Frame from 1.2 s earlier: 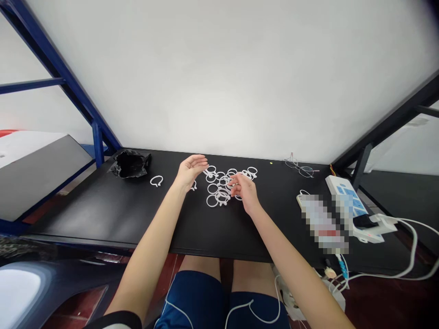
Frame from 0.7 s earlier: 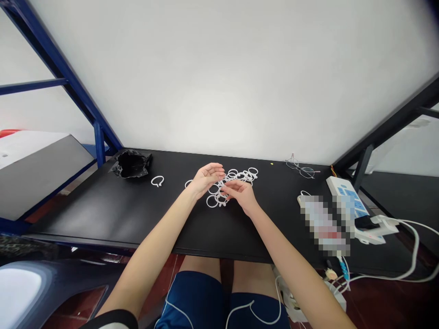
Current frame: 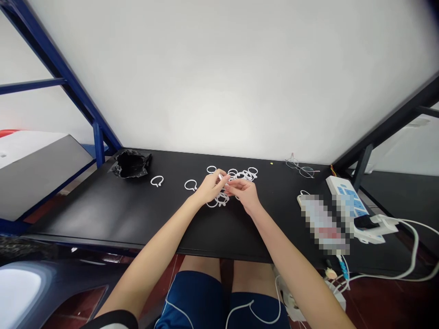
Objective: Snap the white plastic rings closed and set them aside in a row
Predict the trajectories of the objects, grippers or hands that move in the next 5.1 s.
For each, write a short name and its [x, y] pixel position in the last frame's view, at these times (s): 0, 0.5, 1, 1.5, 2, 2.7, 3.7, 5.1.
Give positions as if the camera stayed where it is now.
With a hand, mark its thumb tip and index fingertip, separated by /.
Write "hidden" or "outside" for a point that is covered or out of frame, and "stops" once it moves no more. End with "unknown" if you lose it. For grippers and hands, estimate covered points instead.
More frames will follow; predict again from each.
white plastic snap ring: [157, 181] [157, 181] [157, 181] [169, 185] [179, 189] hidden [233, 184] [236, 189]
left hand: [229, 176]/[227, 180] [227, 180]/[224, 180] [215, 171]/[210, 171] [178, 177]/[177, 169] [179, 186]/[183, 181] [184, 171]/[190, 167] [228, 179]/[228, 186] [243, 193]/[234, 196]
right hand: [225, 187]/[228, 184] [231, 178]/[231, 180] [232, 178]/[231, 181] [233, 179]/[231, 182] [233, 178]/[231, 182] [233, 178]/[231, 182] [242, 174]/[242, 194] [243, 177]/[247, 194]

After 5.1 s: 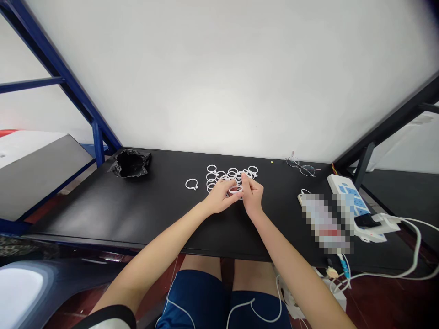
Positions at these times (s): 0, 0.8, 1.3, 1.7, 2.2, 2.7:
white plastic snap ring: [191, 184] [191, 184] [191, 184] [195, 181] [200, 177] [220, 180]
left hand: [243, 192]/[233, 195] [237, 187]/[231, 191] [224, 182]/[220, 175] [191, 179]/[195, 173] [195, 174]/[198, 171] [222, 177]/[221, 177]
right hand: [243, 176]/[247, 193] [241, 175]/[241, 191] [243, 173]/[240, 187] [243, 174]/[241, 187] [242, 175]/[240, 187] [225, 185]/[227, 183]

